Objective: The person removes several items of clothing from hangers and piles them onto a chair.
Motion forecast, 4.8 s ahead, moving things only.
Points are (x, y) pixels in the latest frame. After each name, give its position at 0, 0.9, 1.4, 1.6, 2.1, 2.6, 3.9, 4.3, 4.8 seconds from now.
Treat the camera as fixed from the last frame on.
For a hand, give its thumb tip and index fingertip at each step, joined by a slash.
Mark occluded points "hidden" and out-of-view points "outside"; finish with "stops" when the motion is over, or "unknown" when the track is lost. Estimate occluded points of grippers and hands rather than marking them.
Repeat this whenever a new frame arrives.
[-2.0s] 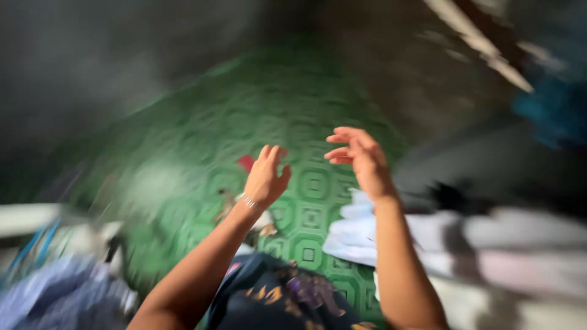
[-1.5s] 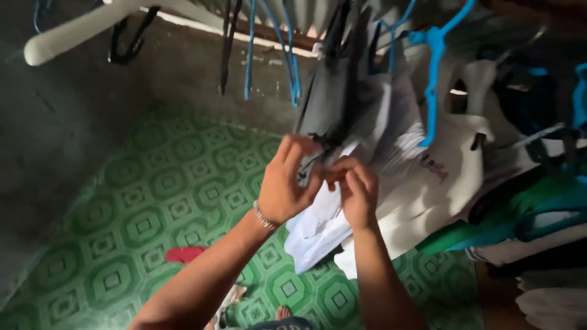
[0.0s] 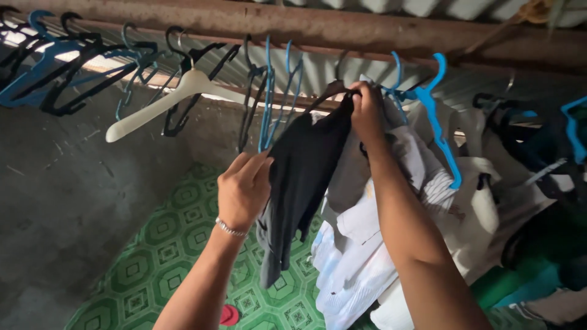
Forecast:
black shirt: (298, 179) (295, 191) (301, 179) (305, 177) (319, 185) (309, 181) (300, 218) (287, 258) outside
black plastic hanger: (336, 88) (336, 88) (334, 93) (334, 93) (337, 92) (334, 95) (268, 113) hidden hidden
left hand: (267, 158)/(268, 153) (260, 134)/(261, 122) (275, 138)/(275, 132) (271, 156)/(271, 153) (296, 138)/(291, 127) (277, 113)/(276, 116) (262, 204)/(257, 201) (247, 255)/(239, 253) (242, 327)/(236, 323)
right hand: (356, 95)/(352, 88) (351, 97)/(351, 97) (346, 86)/(346, 88) (346, 84)/(346, 87) (348, 85)/(341, 82) (345, 91)/(340, 87) (329, 134)/(329, 135) (319, 178)/(321, 179) (253, 295)/(248, 281)

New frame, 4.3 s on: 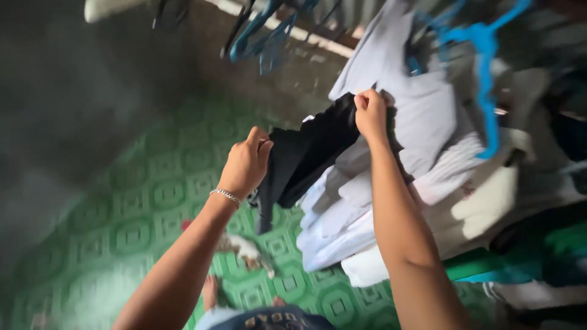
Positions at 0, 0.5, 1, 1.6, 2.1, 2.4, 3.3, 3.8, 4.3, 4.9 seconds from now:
black shirt: (307, 156) (259, 226) (175, 246) outside outside outside outside outside stops
light grey printed T-shirt: (399, 110) (399, 110) (399, 110) (399, 110) (399, 110) (399, 110) (399, 110) (399, 110) (399, 110) (258, 155)
left hand: (271, 142)/(265, 139) (254, 202)/(249, 198) (122, 298)/(85, 278) outside outside outside outside outside (229, 256)/(233, 239) (250, 86)/(251, 70)
right hand: (357, 96)/(359, 97) (269, 180)/(266, 168) (163, 272)/(160, 259) outside outside outside outside outside/(37, 320) (295, 232)/(296, 212) (284, 136)/(278, 109)

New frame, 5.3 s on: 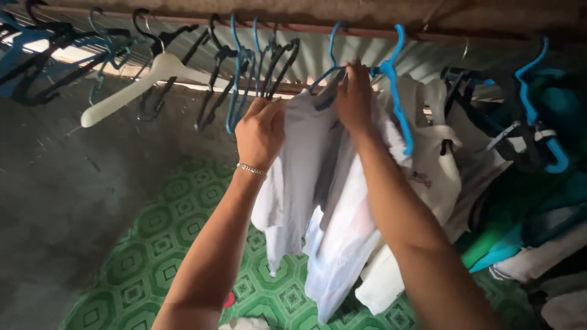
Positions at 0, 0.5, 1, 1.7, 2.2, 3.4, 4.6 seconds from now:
light grey printed T-shirt: (295, 174) (286, 169) (283, 193) (288, 190) (289, 196) (251, 265) outside
thin dark blue hanger: (330, 75) (316, 88) (283, 61) stops
left hand: (279, 108)/(283, 104) (234, 140)/(242, 134) (234, 153)/(234, 153) (264, 160)/(263, 160) (261, 159)/(261, 161) (242, 266)/(237, 238) outside
right hand: (343, 81)/(349, 62) (341, 82)/(345, 80) (333, 97)/(331, 91) (332, 86)/(330, 88) (330, 95)/(332, 94) (251, 246)/(255, 248) outside

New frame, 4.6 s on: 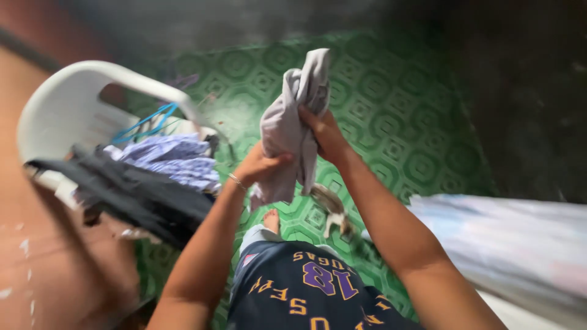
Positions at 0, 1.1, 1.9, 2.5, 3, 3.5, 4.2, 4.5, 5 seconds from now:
light grey printed T-shirt: (292, 128) (97, 162) hidden hidden hidden hidden hidden hidden hidden
pastel striped garment: (504, 238) (504, 238) (504, 238) outside outside (582, 234) outside outside outside
left hand: (288, 158)/(289, 139) (156, 126)/(127, 114) (505, 231)/(517, 231) outside outside outside outside outside outside
right hand: (305, 109)/(299, 100) (222, 119)/(218, 125) outside outside outside outside outside outside outside

